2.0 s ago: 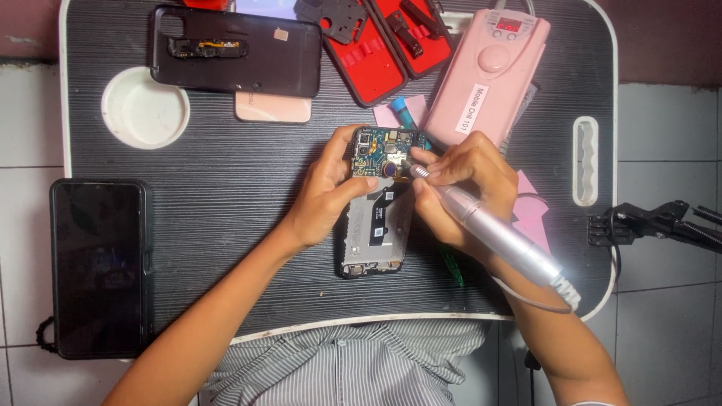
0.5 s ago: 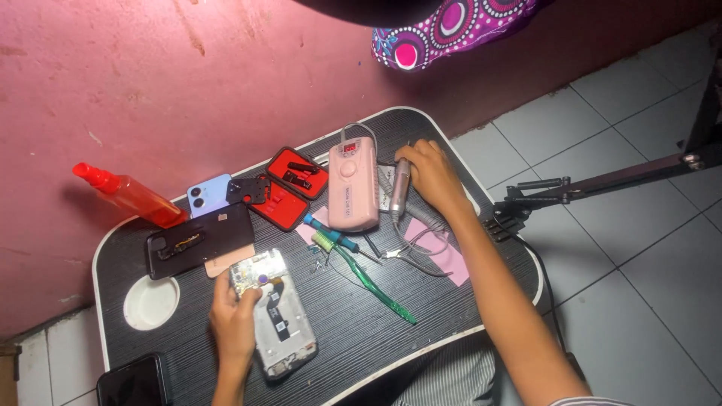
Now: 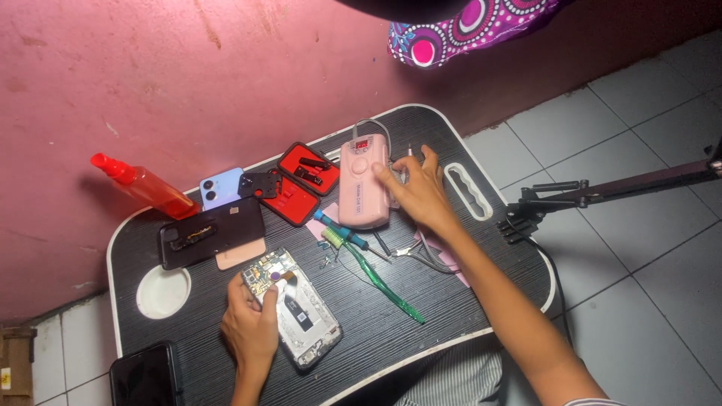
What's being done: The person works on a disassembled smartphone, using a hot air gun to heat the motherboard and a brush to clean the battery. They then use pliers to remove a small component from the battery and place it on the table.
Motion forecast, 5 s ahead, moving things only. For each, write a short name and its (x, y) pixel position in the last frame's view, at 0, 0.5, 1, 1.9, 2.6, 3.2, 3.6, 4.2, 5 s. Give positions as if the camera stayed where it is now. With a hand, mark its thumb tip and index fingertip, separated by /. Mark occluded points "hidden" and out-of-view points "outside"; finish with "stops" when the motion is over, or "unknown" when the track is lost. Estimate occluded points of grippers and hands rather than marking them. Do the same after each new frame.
disassembled smartphone: (292, 308) (296, 306) (299, 304) (306, 305) (312, 306) stops
pink drill control unit: (364, 180) (375, 172) (436, 140) (423, 148) (407, 148) (417, 150) stops
silver phone battery: (375, 187) (375, 187) (375, 187) (375, 187) (375, 187) (355, 190) (349, 181) (278, 259) (271, 267)
green toothbrush: (372, 275) (372, 275) (372, 275) (372, 275) (372, 275) (372, 275) (372, 275) (372, 275) (378, 259)
left hand: (272, 287)/(243, 276) (275, 286)/(247, 275) (278, 283)/(250, 273) (279, 289)/(259, 270) (285, 289)/(272, 274) (284, 288)/(272, 275) (280, 285)/(270, 273) (252, 273)/(265, 224) (227, 267)/(267, 235)
right hand: (379, 167)/(392, 172) (386, 171)/(389, 177) (449, 140)/(451, 141) (422, 146)/(429, 137) (386, 183)/(387, 148) (354, 217)/(343, 175) (348, 210)/(350, 159) (268, 317)/(264, 258) (396, 291)/(393, 269)

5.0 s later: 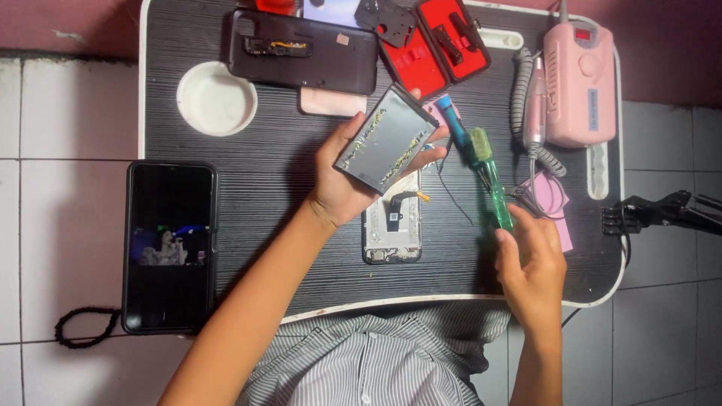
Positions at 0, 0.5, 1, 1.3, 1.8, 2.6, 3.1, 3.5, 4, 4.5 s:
silver phone battery: (386, 140) (393, 140) (393, 138) (392, 141) (412, 145) (418, 153) (440, 155) (440, 145) (443, 141) (442, 150)
green toothbrush: (494, 189) (468, 199) (431, 204) (450, 186) (415, 200) (409, 193) (452, 158) (459, 158) (474, 161) (488, 169)
left hand: (359, 115)/(417, 98) (363, 114)/(410, 104) (362, 113)/(420, 101) (363, 116)/(420, 99) (364, 107)/(439, 120) (347, 109)/(438, 127) (361, 100)/(439, 113) (361, 106)/(434, 106) (366, 111)/(426, 100) (370, 120)/(430, 127)
right hand: (504, 233)/(507, 208) (473, 232)/(485, 214) (453, 240)/(449, 204) (469, 224)/(466, 193) (434, 229)/(432, 197) (435, 225)/(430, 194) (460, 196)/(465, 166) (465, 197)/(471, 169) (477, 200)/(484, 173) (496, 204)/(502, 177)

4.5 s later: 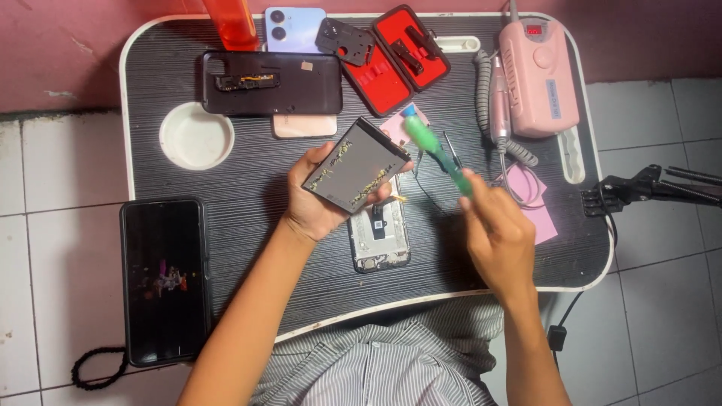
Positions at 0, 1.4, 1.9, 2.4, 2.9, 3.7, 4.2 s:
silver phone battery: (355, 166) (369, 163) (377, 171) (376, 169) (388, 185) (396, 185) (404, 179)
green toothbrush: (452, 169) (390, 185) (471, 150) (451, 98) stops
left hand: (330, 140)/(387, 139) (334, 126)/(391, 136) (333, 136)/(411, 154) (339, 142)/(406, 156) (375, 179)/(407, 164) (377, 177)/(415, 171) (383, 187)/(410, 196)
right hand: (465, 201)/(465, 176) (424, 217)/(408, 193) (476, 184)/(479, 150) (416, 123)/(398, 115) (389, 168)/(390, 153) (397, 165)/(403, 161) (401, 175)/(393, 176)

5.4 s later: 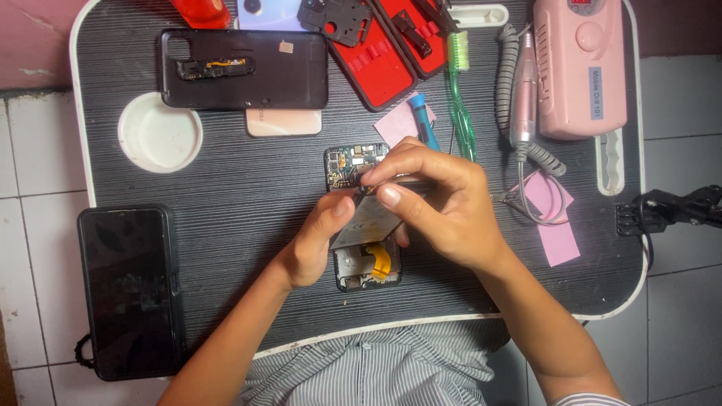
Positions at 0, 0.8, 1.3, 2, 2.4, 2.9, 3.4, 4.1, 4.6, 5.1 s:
silver phone battery: (372, 217) (371, 231) (370, 235) (373, 221) (371, 213) (372, 208) (378, 187) (384, 195) (390, 191) (383, 194)
left hand: (351, 199)/(398, 234) (360, 242)/(392, 235) (358, 243)/(377, 243) (353, 222)/(400, 220) (331, 179)/(413, 203) (346, 195)/(350, 230) (371, 204)/(347, 204) (362, 204)/(364, 224) (374, 222)/(392, 230) (341, 187)/(336, 186)
right hand: (382, 188)/(368, 181) (382, 227)/(383, 224) (381, 229)/(387, 227) (379, 213)/(375, 206) (377, 189)/(385, 149) (377, 188)/(372, 170) (396, 201)/(437, 207) (385, 201)/(427, 182) (380, 193)/(429, 173) (366, 198)/(418, 177)

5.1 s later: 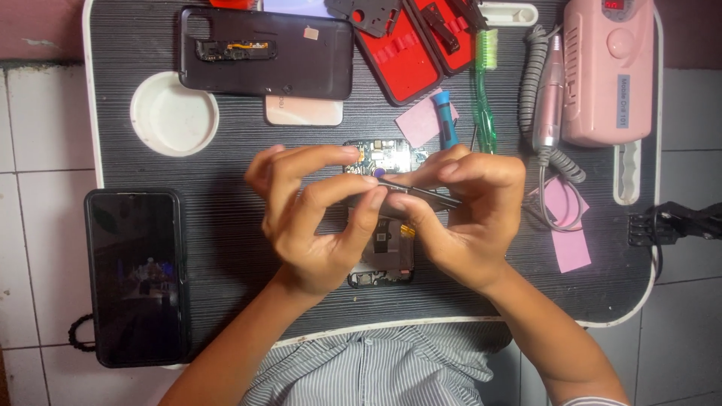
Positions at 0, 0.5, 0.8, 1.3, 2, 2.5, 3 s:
silver phone battery: (415, 194) (396, 223) (393, 227) (407, 191) (466, 171) (425, 226) (419, 234)
left hand: (373, 185)/(367, 183) (369, 169)/(370, 183) (366, 170)/(365, 187) (362, 149)/(375, 150) (429, 241)/(420, 164) (375, 187)/(370, 170) (374, 168)/(386, 162)
right hand: (395, 196)/(455, 178) (391, 188)/(439, 149) (388, 189)/(430, 145) (410, 158)/(446, 129) (465, 112)/(476, 88) (410, 200)/(400, 166) (502, 294)/(506, 300)

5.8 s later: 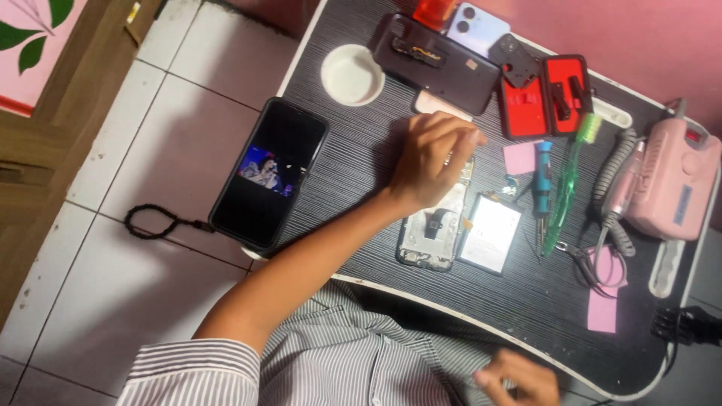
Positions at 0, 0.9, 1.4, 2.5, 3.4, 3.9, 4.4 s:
small metal shield piece: (510, 186) (510, 186) (510, 186) (544, 182) (557, 151) (562, 150) hidden
left hand: (471, 135)/(479, 149) (470, 117)/(481, 129) (494, 151)/(495, 145) (492, 137)/(492, 142) (489, 150)/(498, 132) (461, 138)/(480, 118) (484, 154)/(495, 154)
right hand: (472, 372)/(480, 386) (512, 172)/(512, 177) (561, 160)/(560, 157) (542, 175)/(555, 171) (558, 155)/(575, 145) (566, 150)/(576, 141) (519, 193)/(517, 184)

